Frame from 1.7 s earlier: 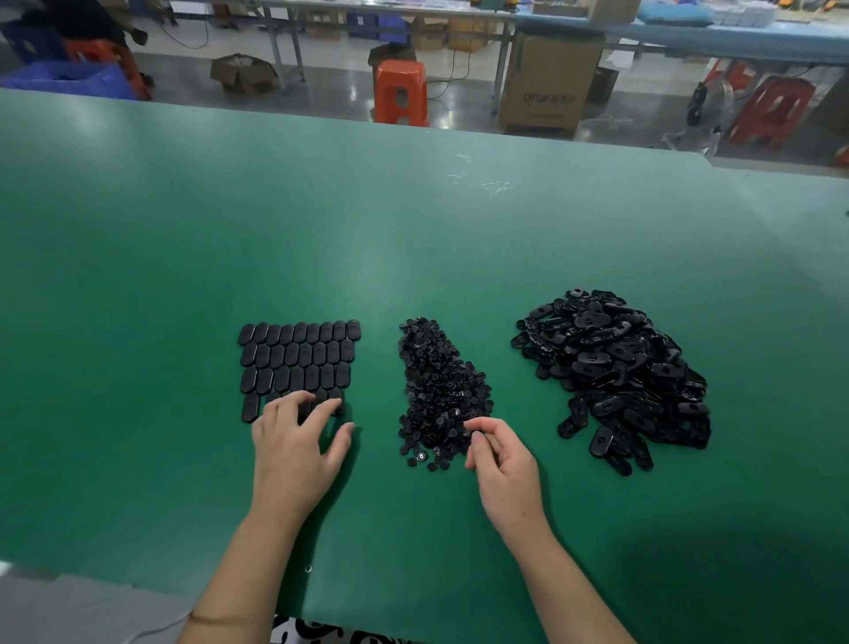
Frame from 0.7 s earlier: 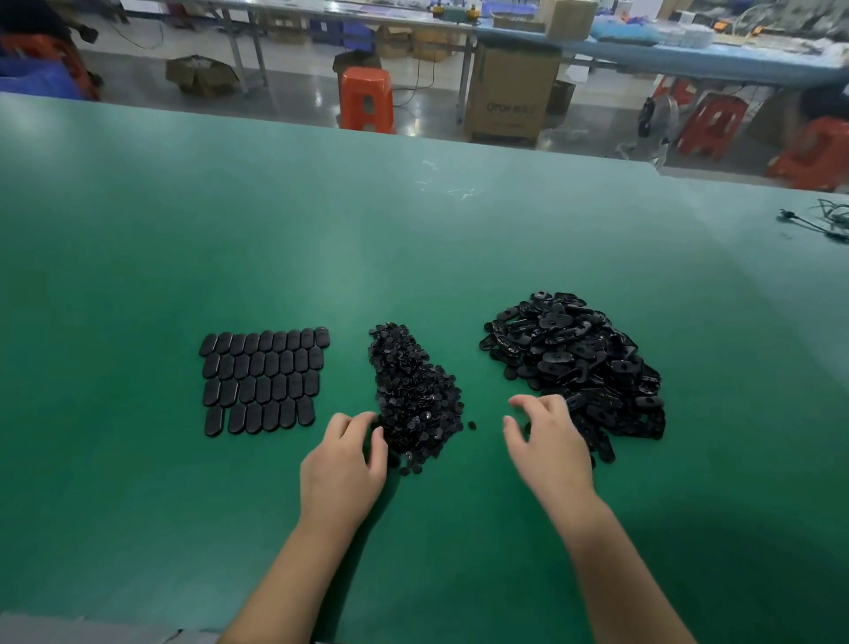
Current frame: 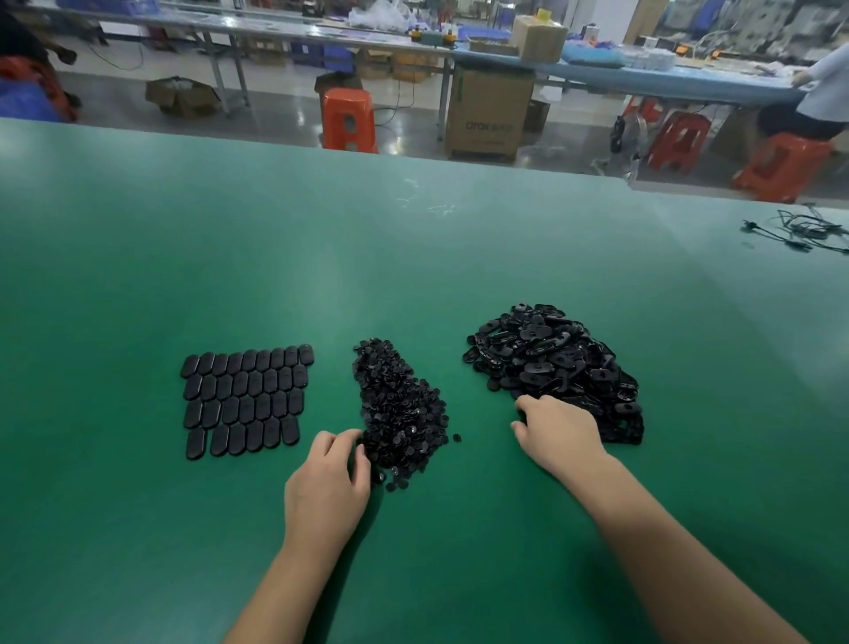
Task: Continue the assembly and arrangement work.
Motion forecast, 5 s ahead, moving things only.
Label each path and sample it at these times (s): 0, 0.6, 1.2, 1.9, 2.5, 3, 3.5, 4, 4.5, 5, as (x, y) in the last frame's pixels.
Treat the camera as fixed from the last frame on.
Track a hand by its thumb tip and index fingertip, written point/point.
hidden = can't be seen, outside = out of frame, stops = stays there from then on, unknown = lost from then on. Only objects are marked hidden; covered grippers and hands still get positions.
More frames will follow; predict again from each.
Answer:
black oval plastic shell: hidden (487, 406) (467, 421) (460, 426) stops
left hand: (358, 453)/(357, 438) (360, 453)/(360, 445) (359, 430)/(358, 439) (357, 434)/(358, 440) (425, 432)/(430, 423) (422, 426)/(429, 410) (432, 426)/(436, 422) (434, 427)/(439, 424) (448, 428)/(448, 429) (450, 423)/(452, 425)
right hand: (514, 414)/(521, 403) (487, 412)/(485, 382) (482, 422)/(473, 421) (471, 428)/(456, 417) (471, 429)/(455, 419) (469, 428)/(457, 417) (457, 430)/(459, 429) (454, 435)/(463, 412) (469, 430)/(457, 416) (469, 433)/(458, 422)

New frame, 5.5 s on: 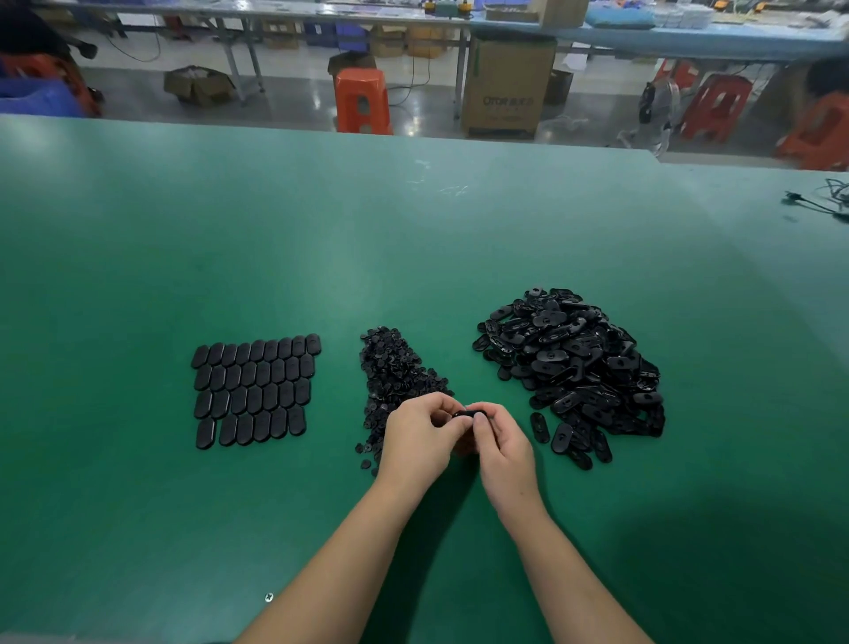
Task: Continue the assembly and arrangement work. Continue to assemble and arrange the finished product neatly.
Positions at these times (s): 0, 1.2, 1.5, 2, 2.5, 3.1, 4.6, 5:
black oval plastic shell: (467, 416) (470, 419) (465, 417) (299, 345) (299, 348) stops
black oval plastic shell: (539, 428) (539, 428) (539, 428) (539, 428) (539, 428) hidden (475, 402) (468, 404)
left hand: (467, 417)/(466, 418) (463, 420)/(461, 400) (463, 431)/(450, 427) (302, 344)/(288, 358) (326, 351)/(313, 357) (376, 406)/(376, 400) (370, 397)/(375, 408) (364, 401)/(369, 394)
right hand: (476, 417)/(463, 415) (476, 418)/(467, 412) (481, 418)/(467, 400) (475, 420)/(460, 407) (472, 421)/(456, 413) (498, 416)/(490, 410) (483, 402)/(477, 399) (473, 416)/(472, 402)

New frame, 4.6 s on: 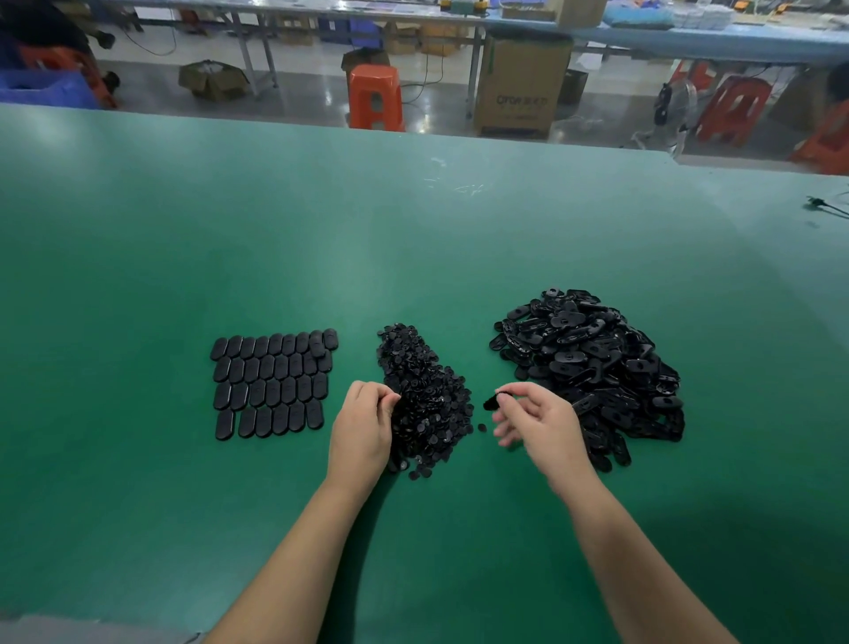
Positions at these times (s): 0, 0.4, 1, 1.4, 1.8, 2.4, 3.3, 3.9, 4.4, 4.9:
small black round button: hidden hidden hidden (387, 387) (433, 385) hidden hidden hidden hidden hidden
left hand: (388, 393)/(393, 405) (382, 397)/(386, 390) (376, 393)/(385, 387) (381, 391)/(391, 384) (432, 395)/(432, 384) (477, 398)/(489, 400) (492, 402)/(483, 399) (488, 401)/(481, 402) stops

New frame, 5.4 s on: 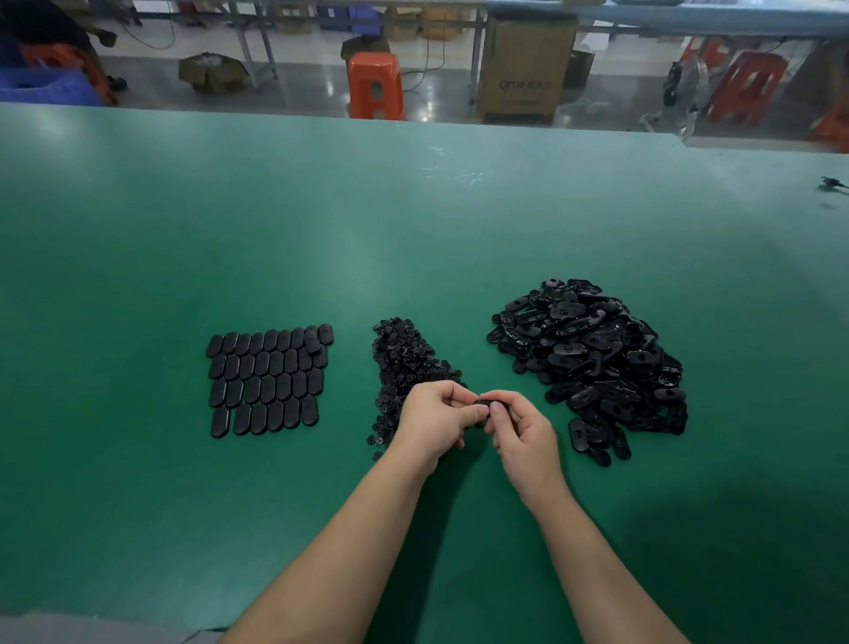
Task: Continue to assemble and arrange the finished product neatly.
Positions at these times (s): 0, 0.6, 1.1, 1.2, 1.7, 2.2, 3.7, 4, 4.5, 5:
black oval plastic shell: (487, 404) (486, 405) (495, 402) (498, 401) (494, 404) (364, 354) (297, 348) stops
black oval plastic shell: (578, 436) (578, 436) (578, 436) (578, 436) (578, 436) (578, 436) (578, 436) (570, 431) (557, 425) (538, 412)
left hand: (485, 412)/(477, 410) (481, 407)/(481, 414) (484, 406)/(485, 410) (485, 404)/(491, 408) (486, 404)/(490, 384) (368, 359)/(351, 360) (374, 392)/(375, 381) (380, 388)/(375, 386) (378, 391)/(378, 394) (376, 394)/(378, 393)
right hand: (492, 405)/(479, 403) (493, 404)/(478, 402) (493, 407)/(481, 395) (495, 406)/(484, 395) (501, 402)/(485, 392) (501, 402)/(490, 385) (490, 408)/(475, 403) (562, 411)/(554, 397) (561, 425)/(557, 405) (544, 403)/(546, 395)

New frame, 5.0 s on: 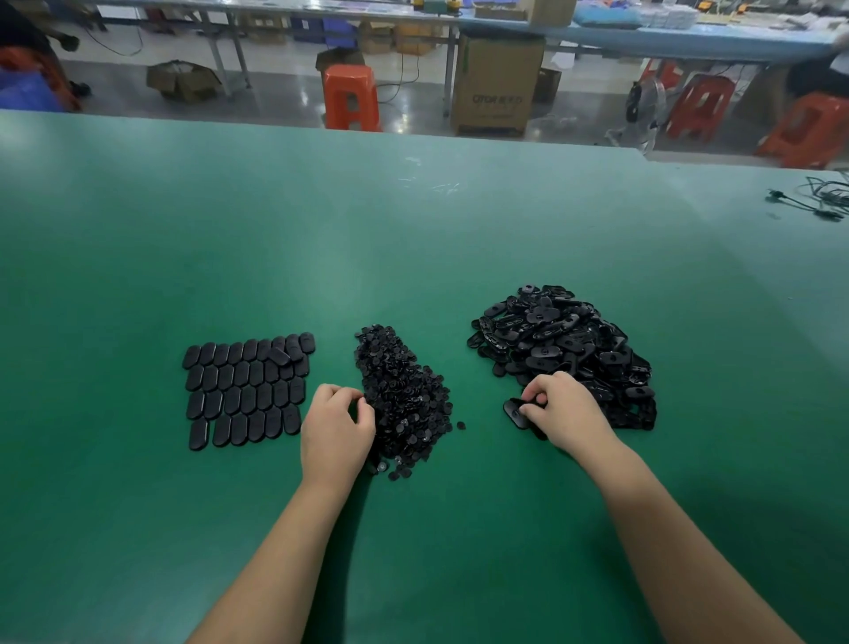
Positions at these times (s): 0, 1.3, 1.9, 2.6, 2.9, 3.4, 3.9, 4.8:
black oval plastic shell: (517, 413) (480, 394) (477, 397) (474, 400) (478, 401) (480, 404) (471, 395) (471, 394)
left hand: (359, 401)/(360, 400) (359, 398)/(358, 406) (361, 403)/(363, 404) (359, 401)/(360, 400) (353, 399)/(356, 400) (352, 407)/(357, 394) (360, 406)/(361, 407) (375, 376)/(377, 372)
right hand: (523, 404)/(525, 397) (490, 398)/(478, 400) (472, 408)/(478, 403) (472, 409)/(471, 397) (471, 404)/(476, 399) (478, 402)/(481, 398) (482, 401)/(479, 396) (480, 401)/(470, 389)

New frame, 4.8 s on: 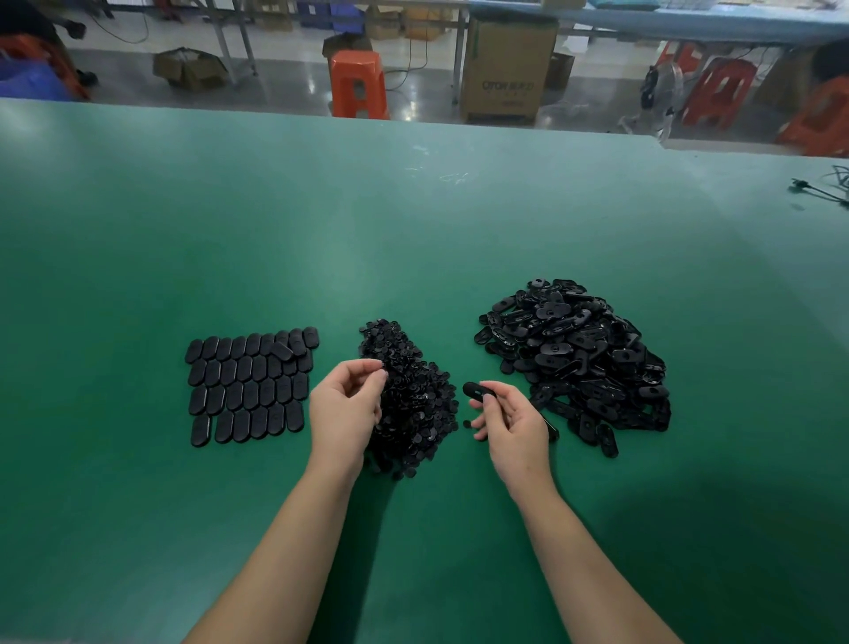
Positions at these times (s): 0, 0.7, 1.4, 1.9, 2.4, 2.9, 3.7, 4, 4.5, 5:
small black round button: (385, 368) (417, 367) hidden hidden hidden hidden hidden hidden hidden hidden
left hand: (380, 374)/(382, 369) (415, 376)/(417, 363) (471, 387)/(475, 390) (469, 390)/(476, 392) (471, 389)/(473, 389) (472, 397)/(467, 392) (468, 393)/(469, 388) (473, 400)/(472, 397) (473, 400)/(471, 404) (475, 396)/(476, 398)

